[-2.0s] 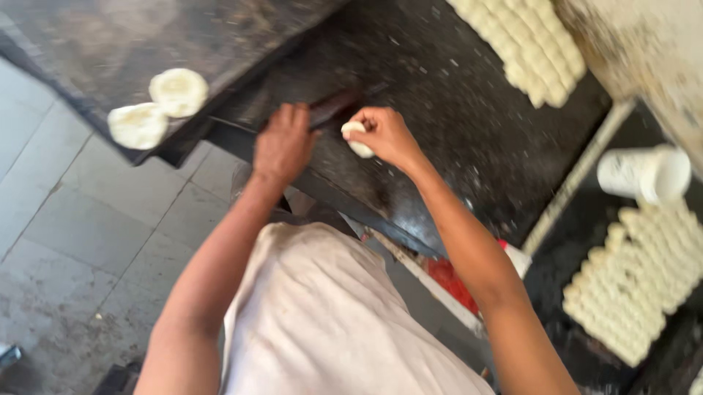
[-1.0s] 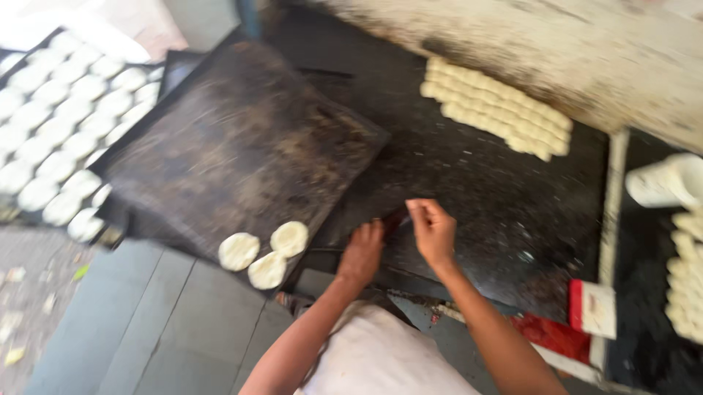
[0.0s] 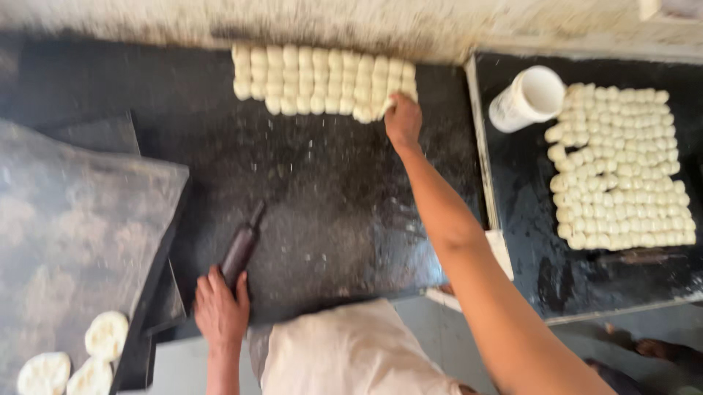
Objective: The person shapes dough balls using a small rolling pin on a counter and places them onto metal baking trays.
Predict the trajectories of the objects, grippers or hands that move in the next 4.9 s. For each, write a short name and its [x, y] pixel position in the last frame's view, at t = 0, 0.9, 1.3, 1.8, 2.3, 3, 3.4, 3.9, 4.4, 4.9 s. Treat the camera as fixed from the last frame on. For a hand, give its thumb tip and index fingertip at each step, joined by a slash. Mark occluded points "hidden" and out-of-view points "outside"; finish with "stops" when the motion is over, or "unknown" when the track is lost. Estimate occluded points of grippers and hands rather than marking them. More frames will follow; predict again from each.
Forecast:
dark wooden rolling pin: [239, 252] [229, 233] [230, 238] [266, 252] [256, 255] [244, 239] [246, 246] [236, 233] [243, 241] [241, 239]
pale dough piece: [390, 104] [283, 230] [274, 234] [284, 241] [284, 241] [21, 352] [35, 345] [66, 332] stops
pale dough piece: [376, 112] [376, 112] [376, 112] [376, 112] [376, 112] [376, 112] [376, 112] [372, 129] [367, 148] [292, 180]
left hand: [241, 273]/[213, 266] [233, 259]/[204, 250] [234, 262]/[205, 253] [268, 266]/[244, 252] [257, 271]/[233, 263] [244, 273]/[227, 258] [243, 283]/[229, 265] [243, 256]/[215, 262] stops
right hand: [392, 107]/[388, 96] [292, 235]/[284, 210] [274, 244]/[268, 201] [300, 214]/[296, 207] [294, 215]/[299, 196] [32, 344]/[30, 341] [48, 355]/[33, 336] [340, 162]/[344, 166] [365, 163]/[362, 152] [296, 197]/[280, 189]

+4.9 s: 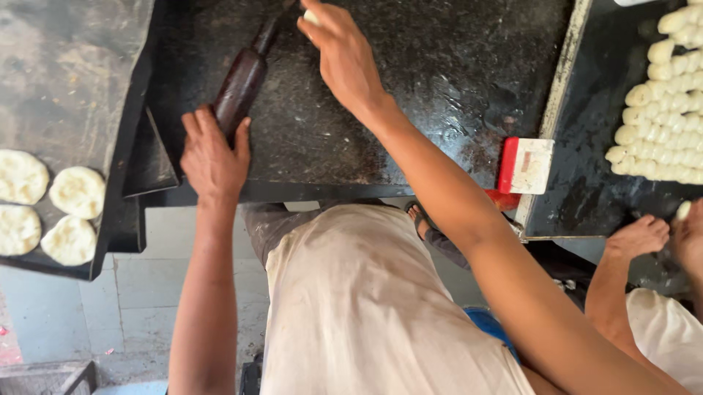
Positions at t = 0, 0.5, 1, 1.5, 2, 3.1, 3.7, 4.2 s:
dark wooden rolling pin: [238, 90] [237, 70] [241, 83] [244, 57] [284, 118] [231, 93] [231, 112] [215, 86]
pale dough piece: [312, 16] [301, 39] [294, 63] [287, 88] [298, 95] outside outside outside
left hand: [246, 118]/[207, 109] [242, 111]/[207, 96] [247, 117]/[209, 102] [260, 104]/[221, 91] [277, 132]/[251, 99] [234, 137]/[206, 107] [238, 138]/[222, 114] [219, 120]/[185, 103]
right hand: [315, 44]/[295, 26] [311, 62]/[294, 34] [304, 67]/[289, 39] [300, 105]/[297, 73] [323, 68]/[319, 57] outside [139, 61]/[156, 75] [341, 32]/outside

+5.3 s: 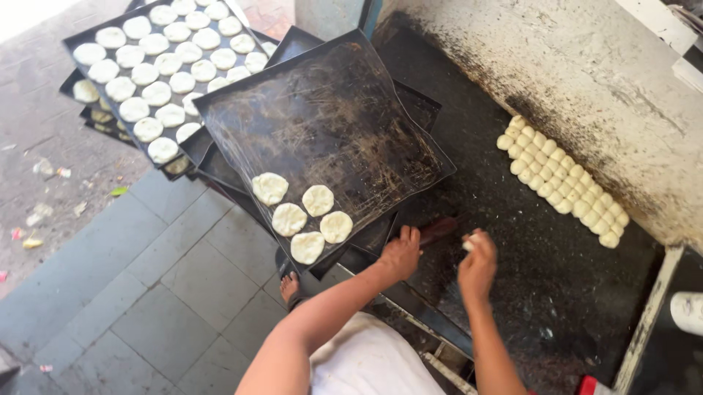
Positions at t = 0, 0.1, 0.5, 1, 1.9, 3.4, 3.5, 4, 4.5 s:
dark wooden rolling pin: [435, 230] [432, 231] [423, 235] [423, 216] [427, 232] [432, 228] [429, 228] [417, 226] [418, 223]
pale dough piece: [469, 242] [451, 253] [468, 238] [451, 249] [447, 261] [296, 154] stops
left hand: [419, 253]/[410, 230] [417, 255]/[410, 230] [408, 255]/[401, 231] [418, 236]/[402, 218] [417, 251]/[405, 236] [407, 255]/[411, 229] [406, 254]/[409, 229] [398, 247]/[391, 227] [405, 243]/[396, 222]
right hand: [468, 252]/[462, 237] [455, 262]/[462, 245] [471, 250]/[469, 230] [432, 259]/[450, 241] [445, 253]/[448, 249] [317, 156]/[319, 138] [364, 159]/[361, 152] [485, 244]/[480, 253] [550, 218]/[559, 209]

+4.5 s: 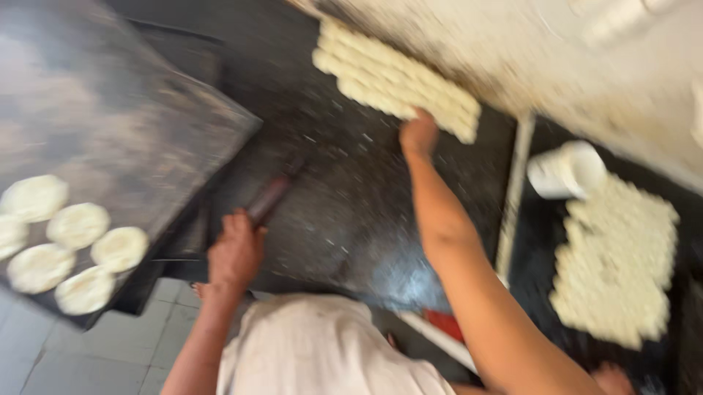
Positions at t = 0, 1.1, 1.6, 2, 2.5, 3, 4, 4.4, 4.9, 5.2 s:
dark wooden rolling pin: [267, 200] [271, 198] [261, 208] [296, 221] [259, 216] [285, 207] [253, 224] [266, 210] [270, 199] [272, 200]
pale dough piece: [417, 114] [326, 190] [310, 221] [306, 221] [309, 226] outside outside stops
pale dough piece: hidden hidden hidden hidden hidden hidden hidden [364, 102] [344, 185] [337, 154]
left hand: [263, 229]/[241, 212] [270, 233]/[250, 212] [265, 229]/[242, 213] [293, 228]/[270, 214] [264, 242]/[243, 229] [280, 238]/[277, 223] [251, 249]/[230, 227] [269, 233]/[246, 221] [281, 220]/[256, 211] [280, 223]/[253, 212]
right hand: [408, 114]/[412, 100] [333, 200]/[324, 182] [281, 254]/[293, 213] [319, 177]/[318, 176] [315, 220]/[317, 210] outside [351, 188]/[353, 193] [354, 106]/[362, 85] [349, 196]/[353, 167] [339, 162]/[330, 154]

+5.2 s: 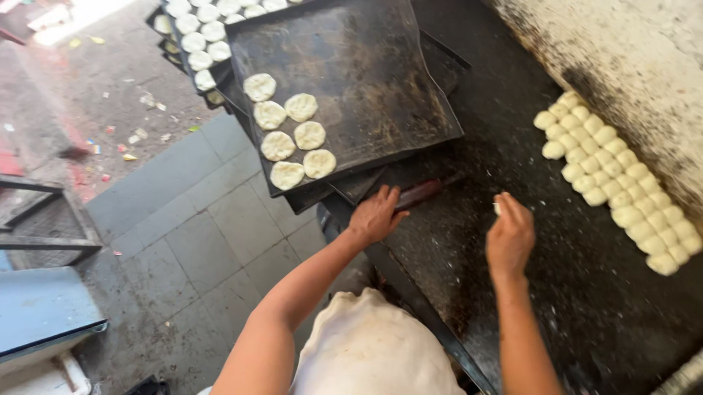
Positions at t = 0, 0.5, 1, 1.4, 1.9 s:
dark wooden rolling pin: [417, 194] [401, 198] [408, 204] [426, 234] [405, 193]
pale dough piece: [498, 207] [469, 221] [439, 237] [427, 248] [411, 237]
left hand: [406, 214]/[397, 190] [388, 216]/[381, 192] [396, 225]/[383, 202] [413, 245]/[411, 215] [388, 208]/[383, 185]
right hand: [494, 213]/[492, 202] [462, 227]/[464, 216] [418, 244]/[434, 231] [464, 230]/[461, 226] [406, 230]/[408, 228]

